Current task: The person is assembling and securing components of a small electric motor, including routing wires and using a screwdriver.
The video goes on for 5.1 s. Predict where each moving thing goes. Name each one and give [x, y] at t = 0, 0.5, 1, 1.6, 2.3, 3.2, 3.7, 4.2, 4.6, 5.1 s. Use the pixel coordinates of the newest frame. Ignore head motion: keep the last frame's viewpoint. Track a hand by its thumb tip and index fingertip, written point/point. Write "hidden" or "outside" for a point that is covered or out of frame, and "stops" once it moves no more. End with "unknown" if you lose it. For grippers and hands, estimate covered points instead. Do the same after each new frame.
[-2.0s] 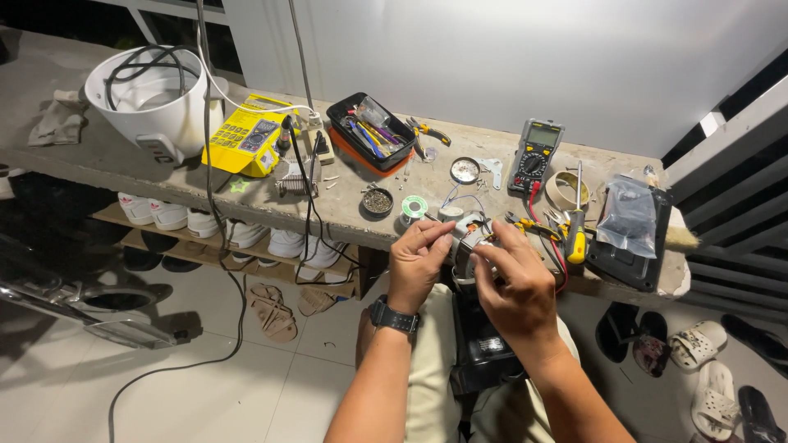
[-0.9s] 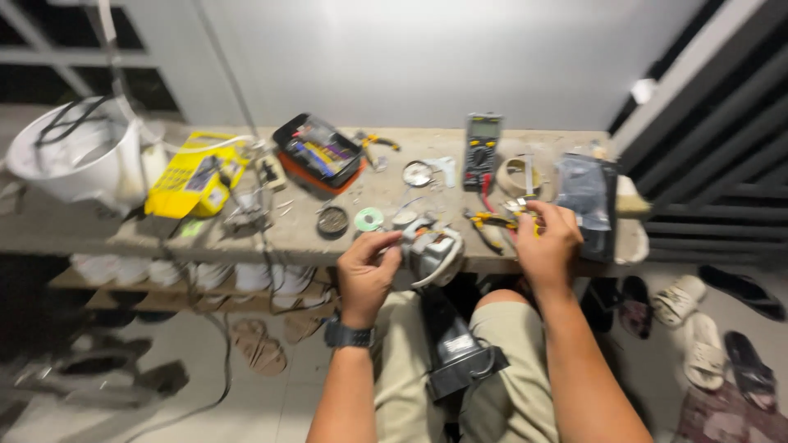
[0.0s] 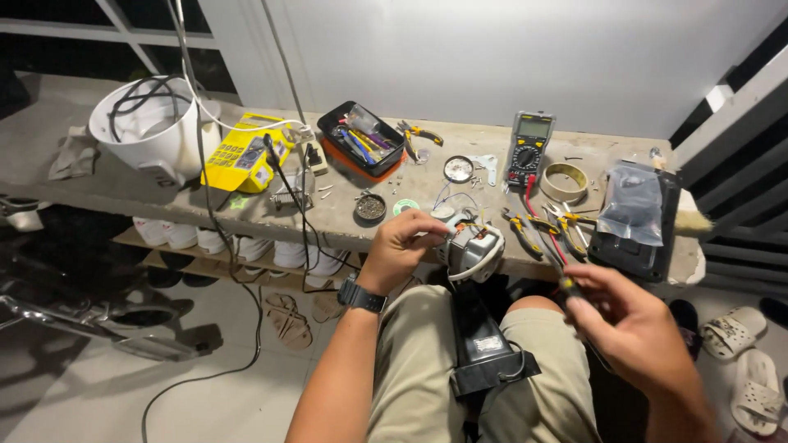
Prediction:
long screwdriver with yellow and black handle: [566, 283] [594, 349] [579, 324] [575, 316] [581, 297] [590, 284] [592, 278] stops
left hand: [438, 238]/[447, 231] [442, 237]/[450, 236] [443, 238]/[451, 236] [443, 240]/[451, 236] [448, 244]/[452, 234] stops
right hand: [571, 305]/[563, 276] [613, 375]/[588, 339] [594, 347]/[571, 319] [588, 336]/[563, 311] [600, 324]/[579, 293] [599, 316]/[607, 282] [601, 303]/[617, 281] [599, 287]/[608, 280] [600, 281]/[598, 272] [601, 264]/[582, 269]

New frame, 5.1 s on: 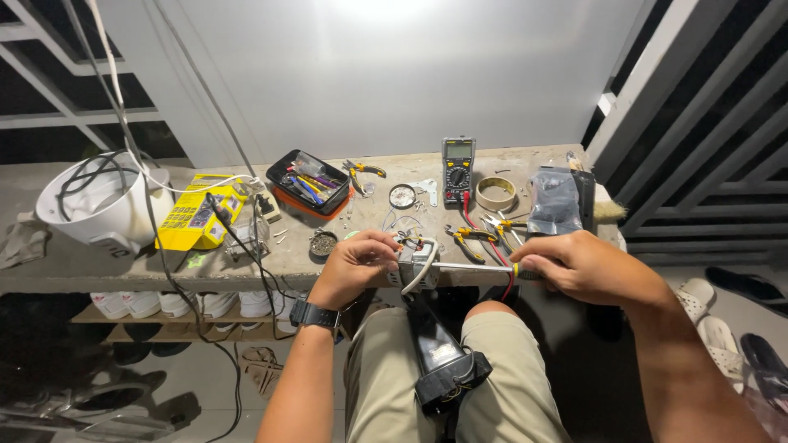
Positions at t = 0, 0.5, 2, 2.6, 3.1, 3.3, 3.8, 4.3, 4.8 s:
long screwdriver with yellow and black handle: [515, 269] [516, 272] [510, 265] [503, 262] [497, 262] [496, 261] [501, 264] [484, 233] [473, 240]
left hand: [398, 267]/[396, 263] [402, 267]/[399, 259] [405, 265]/[402, 257] [405, 266]/[402, 257] [406, 264]/[405, 255] [403, 263]/[403, 257] [407, 262]/[406, 257] [451, 279]/[423, 242] [408, 302]/[397, 238]
right hand: [526, 260]/[514, 268] [516, 295]/[508, 259] [512, 269]/[504, 268] [495, 269]/[501, 259] [492, 259]/[499, 262] [491, 265]/[498, 257] [489, 267]/[494, 263] [481, 236]/[474, 227] [465, 229]/[457, 223]

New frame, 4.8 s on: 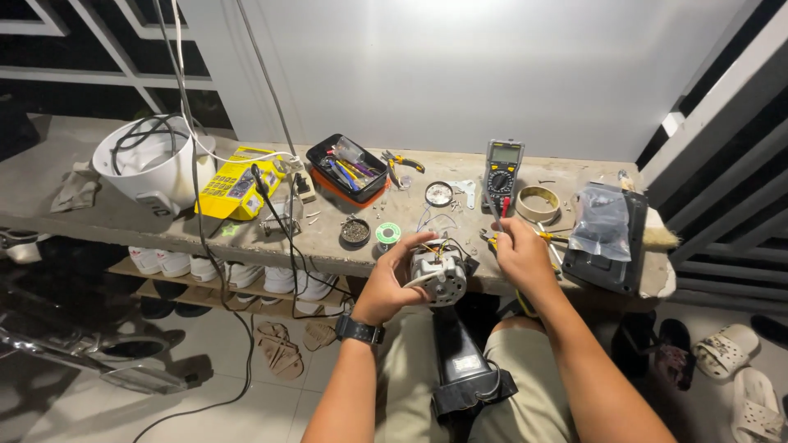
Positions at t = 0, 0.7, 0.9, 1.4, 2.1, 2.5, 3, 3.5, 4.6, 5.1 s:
long screwdriver with yellow and black handle: [507, 246] [487, 277] [484, 280] [486, 283] [505, 278] [485, 261] [490, 260] [497, 265] [479, 200] [380, 200]
left hand: [433, 299]/[431, 233] [419, 278]/[420, 232] [411, 275]/[415, 235] [430, 300]/[419, 234] [431, 311]/[422, 240] [424, 299]/[416, 238] [421, 304]/[419, 241] [418, 307]/[420, 242] [416, 306]/[425, 246] [422, 301]/[426, 246]
right hand: [500, 234]/[492, 227] [458, 292]/[455, 257] [460, 288]/[455, 258] [461, 276]/[461, 254] [482, 238]/[472, 239] [457, 235]/[458, 236] [461, 238]/[460, 234] [486, 217]/[477, 249] [458, 210]/[453, 212] [376, 213]/[369, 217]

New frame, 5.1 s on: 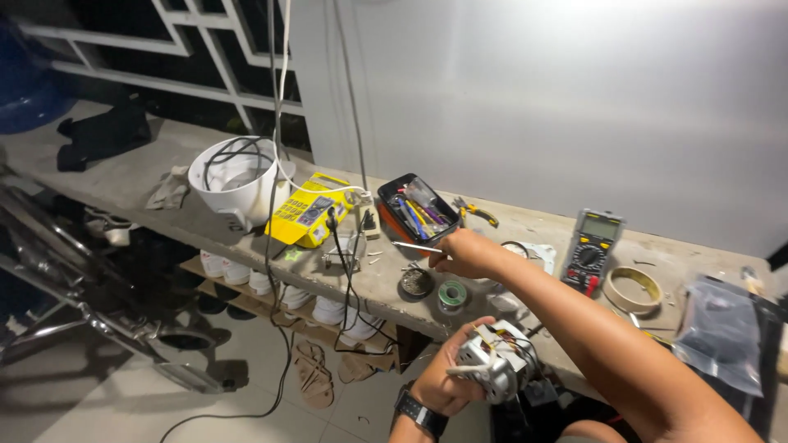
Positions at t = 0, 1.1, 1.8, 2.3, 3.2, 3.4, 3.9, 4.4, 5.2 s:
long screwdriver with yellow and black handle: [446, 253] [420, 258] [440, 239] [441, 260] [580, 377] [575, 403] [571, 425] [569, 421] outside
small metal screw: hidden hidden hidden hidden hidden hidden hidden [526, 421] [510, 426]
left hand: [482, 389]/[492, 317] [478, 395]/[491, 322] [474, 394]/[489, 321] [476, 395]/[489, 321] [487, 390]/[476, 316] [481, 395]/[461, 324] [524, 424]/[521, 405] [520, 421]/[519, 412] [495, 395]/[504, 423]
right hand: [439, 267]/[431, 270] [421, 258]/[422, 262] [442, 244]/[436, 252] [444, 264]/[440, 259] [540, 369]/[525, 354] [533, 398]/[520, 377] [530, 426]/[526, 391] [535, 433]/[532, 420] outside/[510, 431]

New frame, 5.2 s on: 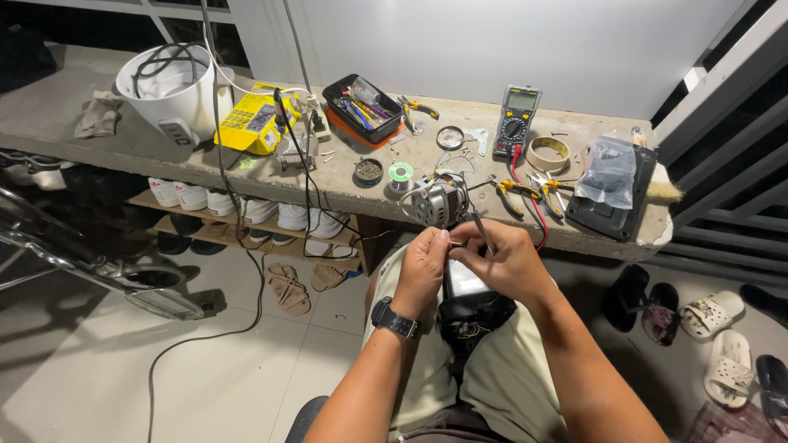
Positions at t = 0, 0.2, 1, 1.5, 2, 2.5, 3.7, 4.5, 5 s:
long screwdriver with yellow and black handle: [489, 246] [492, 245] [497, 237] [487, 238] [447, 240] [456, 245] [483, 237] [475, 227] [483, 220]
left hand: [442, 230]/[451, 248] [443, 226]/[451, 242] [435, 240]/[440, 235] [402, 214]/[408, 213] [411, 224]/[414, 223] [414, 228]/[417, 227] [410, 229]/[417, 230] [419, 187]/[428, 190] [419, 191]/[427, 188]
right hand: [455, 251]/[453, 240] [462, 240]/[458, 249] [474, 247]/[467, 239] [465, 242]/[462, 235] [443, 235]/[444, 234] [449, 237]/[450, 235] [468, 228]/[471, 229] [461, 228]/[468, 215] [464, 228]/[470, 211]

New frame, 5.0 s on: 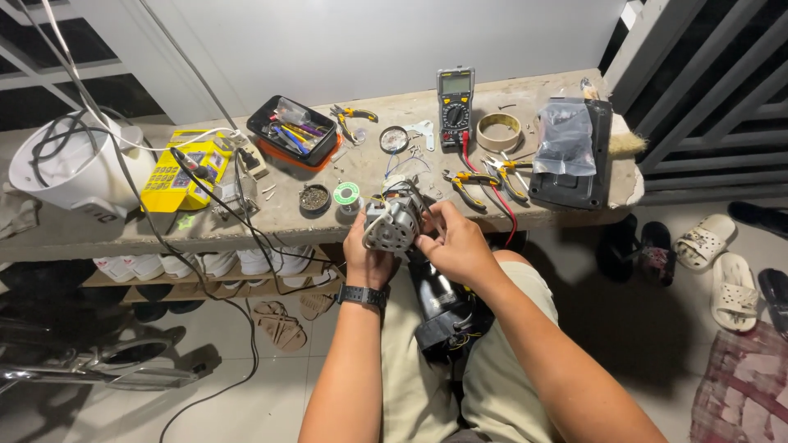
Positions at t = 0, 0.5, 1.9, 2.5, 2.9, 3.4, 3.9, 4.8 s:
long screwdriver with yellow and black handle: [438, 230] [482, 222] [475, 165] stops
left hand: [369, 211]/[376, 205] [335, 237]/[341, 233] [424, 242]/[423, 237] [418, 243]/[418, 236] [411, 239]/[413, 235] [388, 250]/[401, 192] [386, 248]/[401, 192] [392, 244]/[403, 193]
right hand: [422, 242]/[425, 220] [458, 194]/[461, 187] [437, 231]/[432, 228] [422, 227]/[424, 223] [420, 233]/[423, 227] stops

